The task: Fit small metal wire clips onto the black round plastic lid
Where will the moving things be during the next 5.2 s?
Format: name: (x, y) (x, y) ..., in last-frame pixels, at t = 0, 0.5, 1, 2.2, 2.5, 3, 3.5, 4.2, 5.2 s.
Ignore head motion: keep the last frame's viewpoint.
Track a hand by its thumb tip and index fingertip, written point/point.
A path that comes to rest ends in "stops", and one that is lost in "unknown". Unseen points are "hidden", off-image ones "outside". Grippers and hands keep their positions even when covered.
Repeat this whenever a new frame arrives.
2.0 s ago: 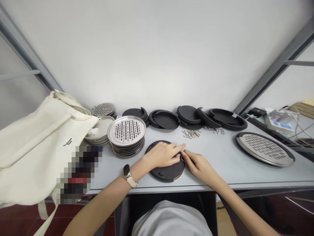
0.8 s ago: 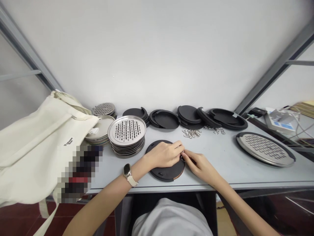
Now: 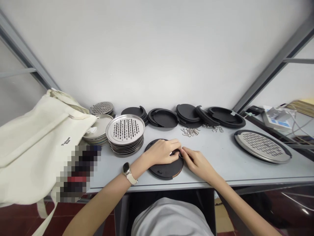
small metal wire clip: (181, 153) (182, 152) (181, 150) (181, 151) (180, 152) (181, 151) (181, 153) (182, 151) (179, 147)
left hand: (178, 152)/(178, 151) (178, 152)/(180, 153) (178, 151)/(182, 148) (178, 151)/(182, 148) (178, 151)/(182, 148) (178, 151)/(182, 150) (179, 152)/(183, 152) (179, 152)/(183, 147) (178, 152)/(174, 149)
right hand: (182, 151)/(184, 160) (183, 154)/(183, 161) (183, 151)/(185, 160) (182, 152)/(181, 158) (182, 152)/(181, 158) (182, 152)/(180, 158) (183, 154)/(180, 158) (184, 152)/(185, 161) (180, 148)/(179, 146)

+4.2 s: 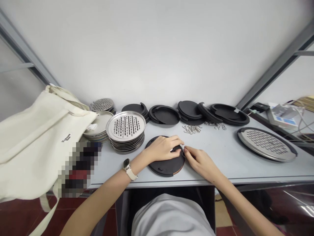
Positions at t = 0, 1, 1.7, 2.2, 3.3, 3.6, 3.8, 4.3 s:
small metal wire clip: (183, 148) (180, 144) (180, 152) (180, 154) (180, 154) (179, 152) (179, 151) (181, 154)
left hand: (180, 149)/(184, 145) (179, 150)/(175, 146) (176, 155)/(170, 153) stops
right hand: (185, 150)/(186, 159) (181, 145)/(180, 143) (184, 157)/(179, 150) (185, 160)/(180, 152) (181, 153)/(175, 151) (182, 154)/(177, 149) (183, 154)/(177, 149) (181, 151)/(180, 152)

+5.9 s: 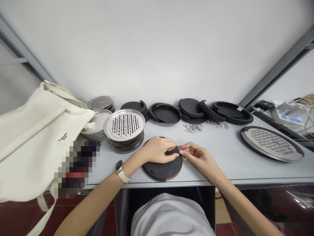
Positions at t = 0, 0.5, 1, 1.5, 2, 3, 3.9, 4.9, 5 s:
right hand: (181, 151)/(180, 150) (182, 152)/(180, 150) (183, 151)/(179, 149) (182, 152)/(179, 151) (182, 153)/(178, 152) (182, 152)/(185, 160) stops

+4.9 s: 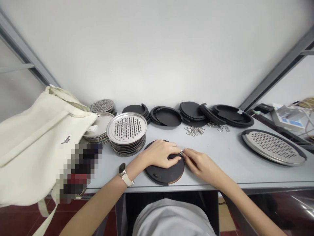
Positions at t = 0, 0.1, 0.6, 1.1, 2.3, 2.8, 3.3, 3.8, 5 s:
right hand: (185, 157)/(188, 163) (184, 156)/(190, 163) (183, 154)/(190, 161) (182, 151)/(188, 160) (182, 150)/(188, 160) (182, 150)/(187, 159) (182, 151)/(185, 158) (181, 151)/(183, 158) (182, 153)/(186, 162)

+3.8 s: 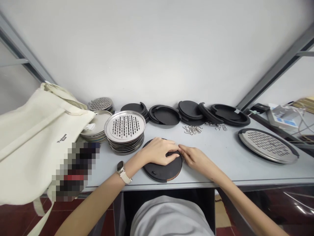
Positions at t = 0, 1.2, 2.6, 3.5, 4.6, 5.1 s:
left hand: (177, 155)/(175, 153) (177, 155)/(171, 154) (175, 153)/(169, 151) (174, 153)/(170, 150) (176, 155)/(171, 154) (176, 155)/(171, 154)

